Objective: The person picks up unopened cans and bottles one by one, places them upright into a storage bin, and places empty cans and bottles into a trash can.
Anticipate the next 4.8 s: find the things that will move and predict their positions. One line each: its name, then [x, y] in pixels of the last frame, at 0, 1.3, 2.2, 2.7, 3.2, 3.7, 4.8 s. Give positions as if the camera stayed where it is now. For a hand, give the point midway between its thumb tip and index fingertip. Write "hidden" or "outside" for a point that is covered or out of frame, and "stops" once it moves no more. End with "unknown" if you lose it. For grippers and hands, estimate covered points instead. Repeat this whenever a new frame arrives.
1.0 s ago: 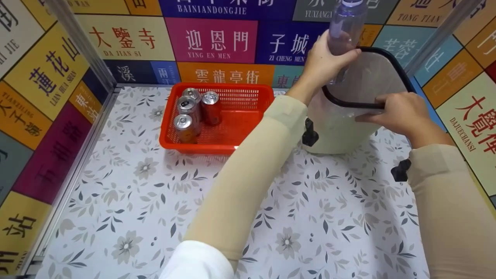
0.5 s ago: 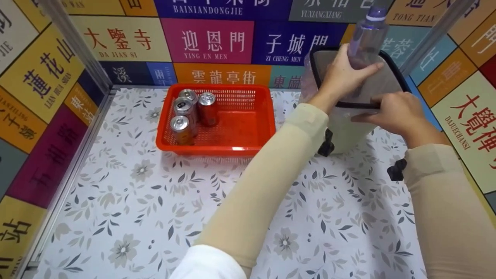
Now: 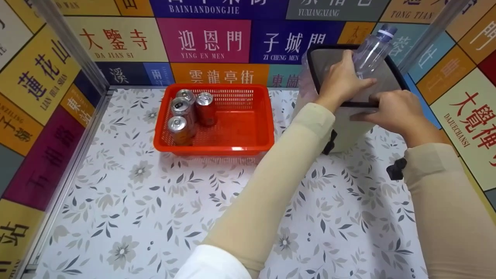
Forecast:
left hand: [369, 65] [367, 65] [366, 64] [370, 68] [383, 83] [350, 131] [180, 137]

